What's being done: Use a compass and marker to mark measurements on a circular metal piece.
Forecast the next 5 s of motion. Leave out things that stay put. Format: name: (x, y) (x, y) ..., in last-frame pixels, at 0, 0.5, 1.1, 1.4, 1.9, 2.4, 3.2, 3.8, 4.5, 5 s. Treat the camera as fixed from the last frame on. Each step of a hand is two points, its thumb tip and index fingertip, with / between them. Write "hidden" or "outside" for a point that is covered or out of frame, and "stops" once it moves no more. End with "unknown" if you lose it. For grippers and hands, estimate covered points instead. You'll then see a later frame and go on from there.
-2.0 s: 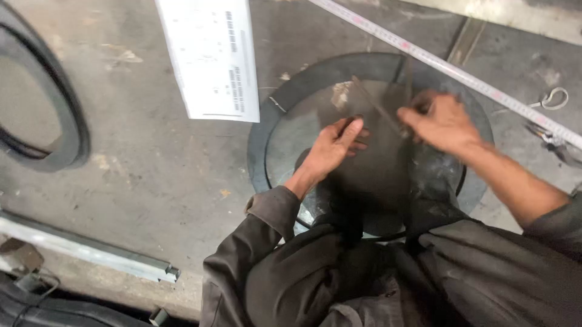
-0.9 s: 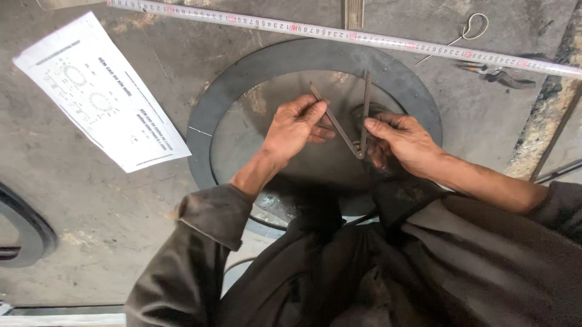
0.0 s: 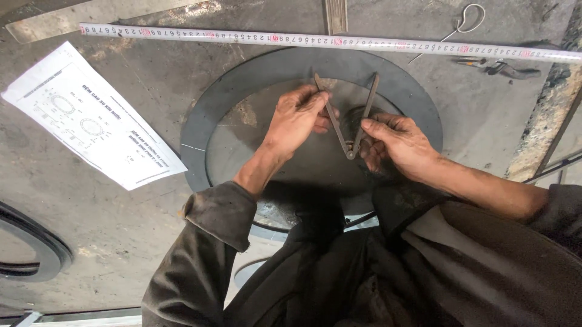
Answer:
metal divider compass: (348, 123) (347, 123) (343, 123) (342, 123) (314, 161) (315, 171) (316, 170) (317, 168) (350, 131) (350, 126)
green marker pen: hidden hidden hidden hidden (416, 79) (409, 82) (403, 86) (409, 82) (411, 111) (398, 105)
left hand: (325, 92)/(331, 97) (324, 93)/(331, 99) (322, 90)/(328, 100) (320, 91)/(325, 96) (292, 134)/(300, 135) (293, 143)/(301, 145) (293, 143)/(301, 145) (295, 140)/(303, 142) (327, 100)/(334, 103) (329, 95)/(335, 100)
right hand: (365, 121)/(362, 134) (364, 121)/(359, 134) (471, 22)/(479, 12) outside (396, 86)/(407, 75) (391, 87)/(401, 77) (387, 88)/(391, 82) (391, 86)/(399, 80) (393, 108)/(395, 120) (375, 109)/(378, 120)

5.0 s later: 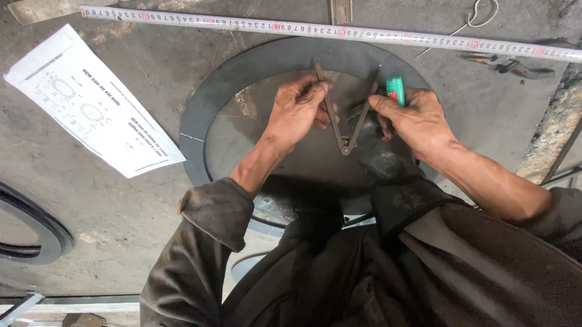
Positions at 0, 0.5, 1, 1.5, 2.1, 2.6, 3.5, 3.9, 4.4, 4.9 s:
metal divider compass: (346, 116) (348, 114) (347, 113) (347, 111) (346, 111) (347, 111) (351, 114) (335, 148) (290, 227) (293, 224)
green marker pen: (396, 94) (397, 92) (396, 90) (395, 89) (395, 88) (396, 88) (399, 87) (426, 89) (346, 63) (329, 60)
left hand: (325, 84)/(332, 88) (326, 81)/(333, 85) (325, 79)/(334, 84) (325, 75)/(333, 84) (324, 74)/(333, 83) (325, 72)/(335, 80) (327, 81)/(336, 87) (307, 121)/(317, 120) (268, 205)/(279, 204) (268, 201)/(281, 199)
right hand: (372, 99)/(375, 111) (373, 97)/(375, 107) (373, 95)/(377, 107) (372, 96)/(377, 105) (372, 95)/(378, 106) (372, 95)/(377, 105) (376, 96)/(380, 102) (409, 83)/(410, 96) (334, 74)/(341, 64) (317, 71)/(324, 62)

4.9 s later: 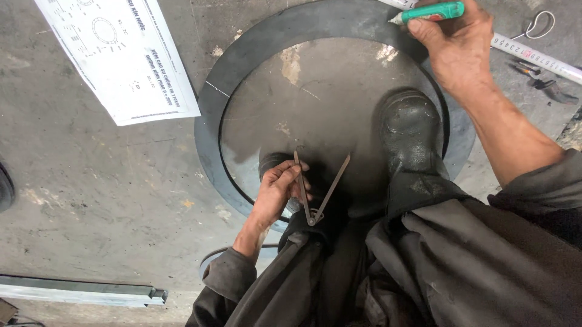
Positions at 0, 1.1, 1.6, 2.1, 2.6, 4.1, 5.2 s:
green marker pen: (429, 13) (448, 7) (432, 16) (428, 17) (428, 16) (441, 7) (423, 22)
right hand: (409, 23)/(423, 13) (430, 14)/(441, 2) (417, 30)/(424, 15) (414, 29)/(419, 14) (414, 27)/(419, 16) (423, 19)/outside (409, 29)/(417, 20)

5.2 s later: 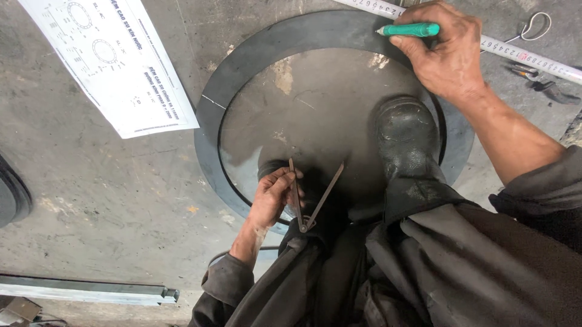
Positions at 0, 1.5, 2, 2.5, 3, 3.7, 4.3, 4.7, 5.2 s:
metal divider compass: (309, 203) (336, 130) (323, 138) (292, 132) (292, 132) (275, 130) (290, 141) (328, 103) (342, 95)
green marker pen: (409, 30) (400, 112) (447, 34) (423, 29) (378, 118) (450, 95) (524, 71) (391, 91) (396, 81)
white measuring tape: (486, 44) (486, 44) (414, 23) (374, 45) (359, 119) (528, 2) (560, 8) stops
left hand: (289, 174)/(300, 176) (306, 99)/(318, 97) (306, 113)/(313, 112) (294, 107)/(280, 96) (328, 135)/(323, 128) (267, 130)/(251, 126) (277, 135)/(278, 131) (313, 91)/(315, 93) (330, 81)/(329, 87)
right hand: (396, 37)/(404, 28) (381, 105)/(376, 115) (447, 29)/(450, 21) (441, 19)/(429, 14) (394, 107)/(378, 105) (558, 35)/(554, 34) (484, 73)/(486, 78) (371, 80)/(364, 83) (374, 68)/(370, 79)

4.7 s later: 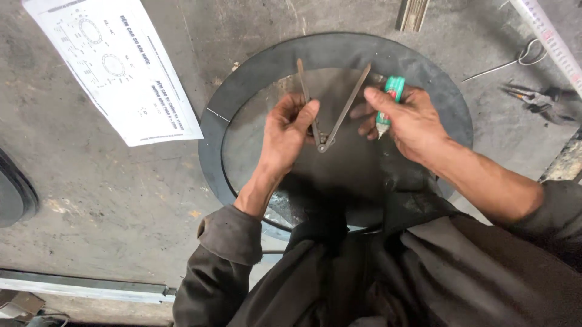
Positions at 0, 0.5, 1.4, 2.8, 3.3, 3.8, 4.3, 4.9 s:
metal divider compass: (328, 114) (341, 107) (346, 104) (349, 104) (338, 139) (321, 185) stops
green marker pen: (388, 104) (393, 95) (395, 91) (395, 90) (434, 61) (318, 33) (312, 40) (316, 40)
left hand: (314, 103)/(316, 104) (330, 93)/(329, 99) (334, 91)/(334, 96) (332, 88)/(331, 99) (322, 132)/(320, 135) (310, 181)/(308, 183) stops
right hand: (370, 93)/(363, 96) (372, 82)/(368, 91) (377, 77)/(374, 84) (377, 77)/(374, 82) (418, 50)/(409, 74) (316, 41)/(323, 36) (311, 48)/(311, 44) (315, 46)/(313, 44)

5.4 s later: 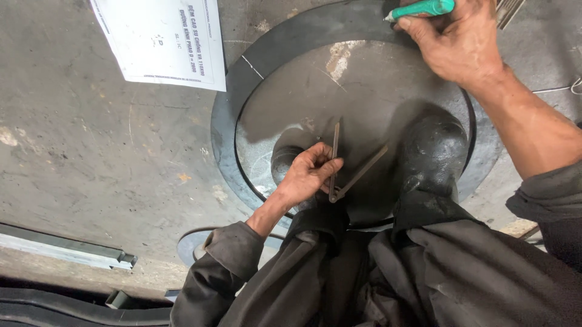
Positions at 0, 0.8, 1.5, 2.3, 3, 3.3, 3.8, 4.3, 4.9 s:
metal divider compass: (346, 171) (346, 170) (343, 159) (350, 95) stops
green marker pen: (421, 9) (423, 5) (485, 10) (399, 81) stops
left hand: (339, 161)/(335, 164) (339, 160)/(335, 162) (333, 150)/(331, 153) (334, 83)/(338, 83) (337, 80)/(338, 83) stops
right hand: (405, 18)/(412, 15) (410, 16)/(416, 11) (453, 21)/(451, 23) (378, 74)/(373, 81) (382, 69)/(377, 79) (382, 69)/(376, 79) (380, 68)/(375, 77) (381, 68)/(376, 80) (379, 66)/(374, 70)

